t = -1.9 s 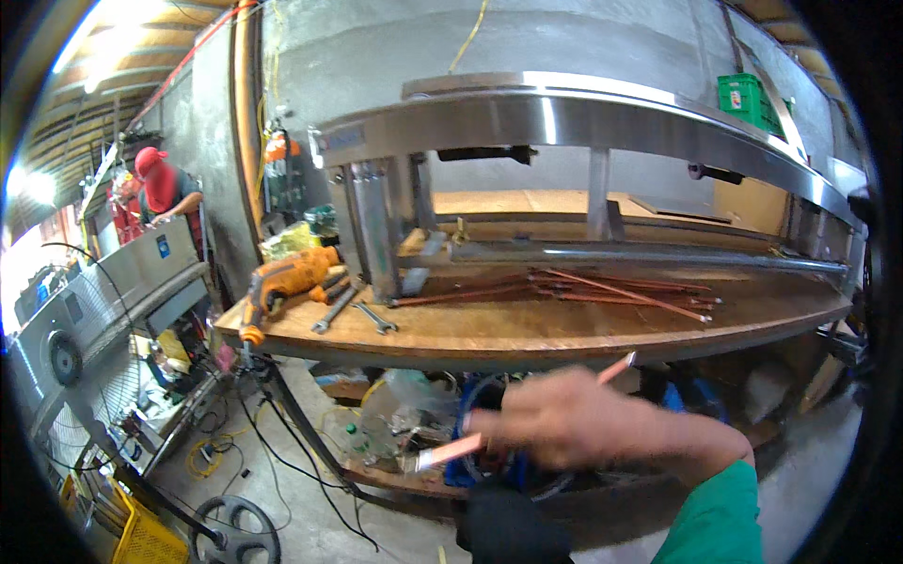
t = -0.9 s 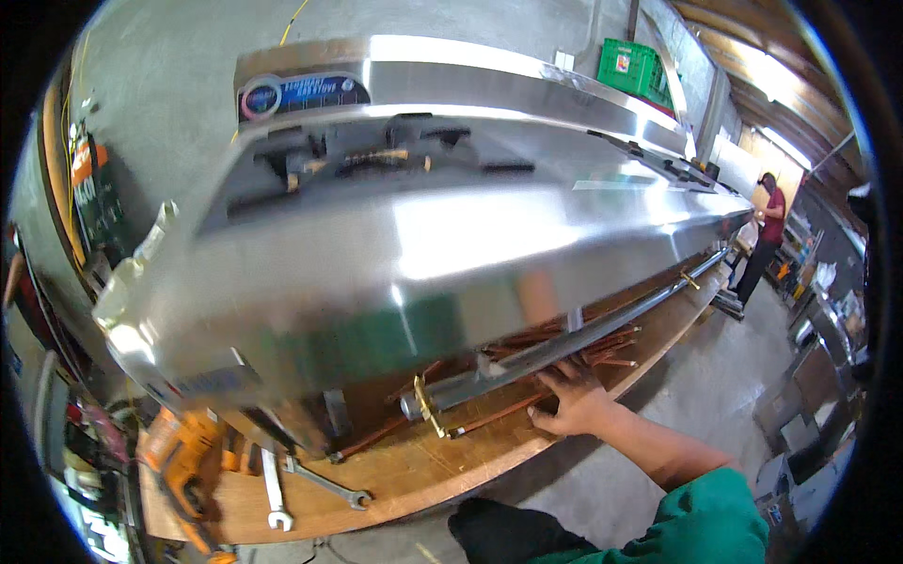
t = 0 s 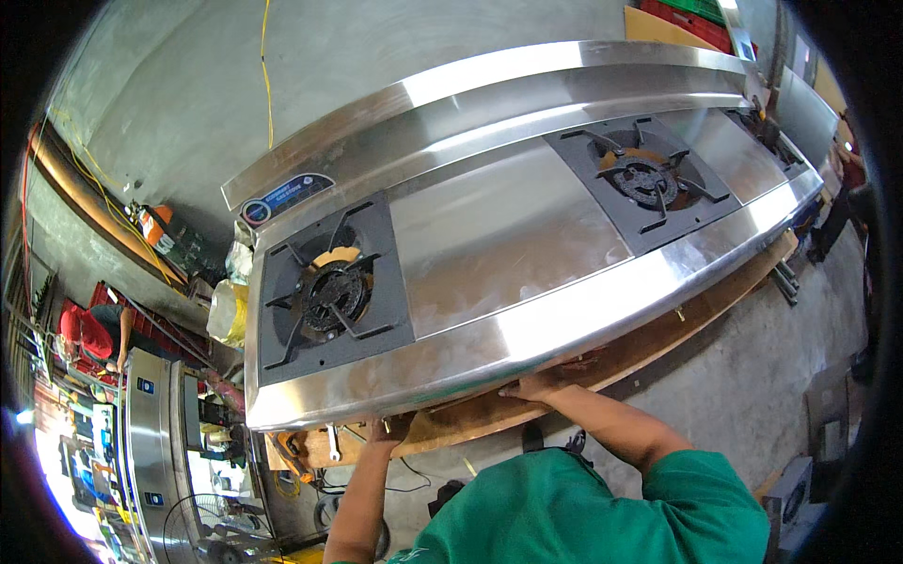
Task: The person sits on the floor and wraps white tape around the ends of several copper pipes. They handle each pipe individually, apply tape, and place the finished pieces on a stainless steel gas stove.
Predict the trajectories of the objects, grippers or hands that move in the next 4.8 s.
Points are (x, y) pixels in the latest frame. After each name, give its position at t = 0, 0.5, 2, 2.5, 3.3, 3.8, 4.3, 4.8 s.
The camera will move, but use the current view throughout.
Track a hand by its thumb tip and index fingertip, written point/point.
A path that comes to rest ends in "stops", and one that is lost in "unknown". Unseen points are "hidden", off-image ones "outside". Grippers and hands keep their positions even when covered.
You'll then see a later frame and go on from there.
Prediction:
bundle of copper pipes: (553, 372) (554, 369) (559, 415) (652, 444) (560, 377) (572, 378) stops
pair of copper pipes: hidden hidden (457, 448) (445, 479) (569, 282) hidden hidden hidden
copper pipe with end fittings: hidden hidden hidden (590, 453) (571, 460) (571, 460) (557, 464) (565, 463)
left hand: (416, 412)/(406, 398) (419, 422)/(416, 408) (451, 430)/(457, 438) (435, 484)/(434, 492) (534, 371)/(523, 368) (541, 365)/(528, 363) (541, 371)/(526, 369) (538, 376)/(521, 375)
right hand: (503, 397)/(506, 355) (512, 387)/(517, 349) (530, 412)/(530, 403) (630, 463)/(633, 451) (545, 363)/(550, 358) (567, 458)/(572, 456) (560, 472)/(559, 473) (563, 473)/(566, 473)

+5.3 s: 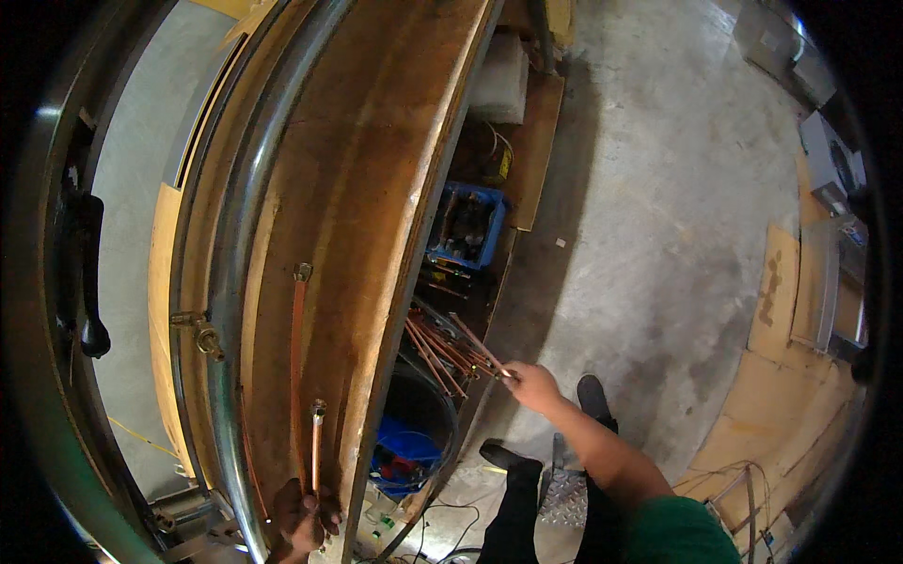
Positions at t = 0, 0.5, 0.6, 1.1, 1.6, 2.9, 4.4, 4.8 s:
pair of copper pipes: (306, 437) (339, 423) (361, 404) (350, 408) (50, 404) hidden (72, 324) (72, 324)
copper pipe with end fittings: (483, 348) (460, 362) hidden hidden hidden hidden hidden hidden
copper pipe with end fittings: hidden hidden hidden hidden hidden (461, 347) hidden (95, 308)
left hand: (304, 497)/(319, 494) (322, 480)/(333, 480) (342, 475)/(352, 480) outside unknown
right hand: (507, 380)/(506, 369) (461, 393)/(461, 378) (474, 447)/(477, 435) unknown

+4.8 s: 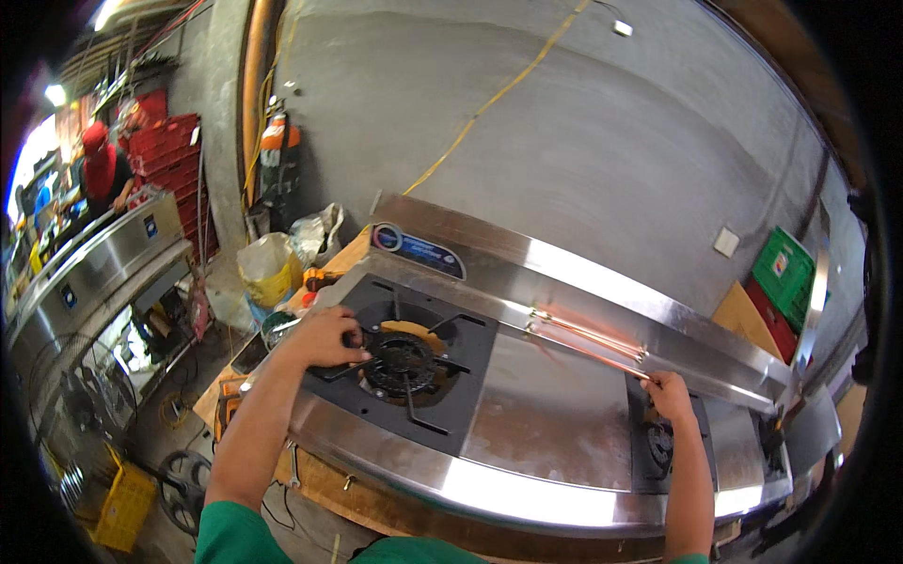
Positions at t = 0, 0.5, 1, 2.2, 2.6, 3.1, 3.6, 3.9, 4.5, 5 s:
black square gas burner assembly: (399, 361) (399, 361) (406, 365) (457, 314) (549, 404) (581, 421) (597, 388) (616, 364) (626, 351) (619, 401)
left hand: (358, 355)/(353, 338) (370, 345)/(377, 326) (369, 342)/(387, 328) (392, 278)/(405, 267) (486, 357)/(536, 349) (525, 379)/(570, 380) (545, 362)/(568, 362) (579, 303)/(583, 308) (572, 331)/(564, 355) (610, 351)/(591, 356)
right hand: (644, 388)/(647, 385) (504, 389)/(508, 361) (450, 377)/(456, 372) (507, 333)/(512, 335) (603, 406)/(605, 407) (615, 428)/(617, 432) (653, 459)/(654, 398) (664, 390)/(665, 379) (668, 391)/(658, 392) (577, 463)/(574, 451)

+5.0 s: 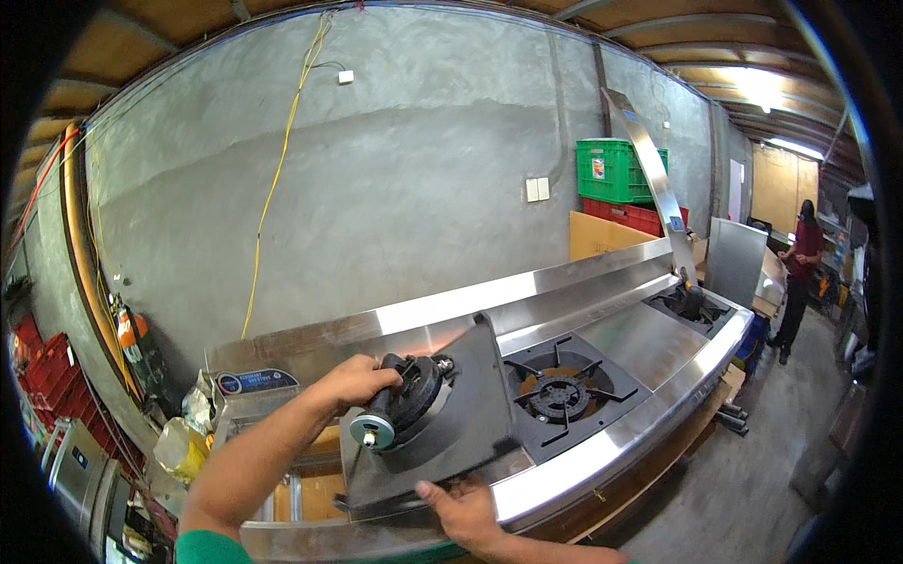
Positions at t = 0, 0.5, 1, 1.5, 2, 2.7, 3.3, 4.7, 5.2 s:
black square gas burner assembly: (420, 416) (434, 437) (440, 429) (416, 445) (416, 445) (416, 445) (416, 445) (442, 441) (435, 451)
copper pipe with end fittings: (427, 369) (427, 369) (427, 369) (426, 369) (423, 377) (428, 369) (342, 554) outside outside
left hand: (401, 377)/(395, 389) (423, 411)/(405, 404) (422, 407)/(394, 400) (311, 541)/(296, 535) (357, 490)/(332, 477) (435, 495)/(391, 475) outside (395, 540)/(410, 551) (412, 526)/(402, 533)
right hand: (419, 484)/(422, 474) outside (487, 354)/(484, 348) (478, 349)/(476, 344) (469, 371)/(471, 363) (479, 342)/(481, 342) (418, 471)/(408, 460) (425, 491)/(379, 473) (432, 480)/(385, 464)

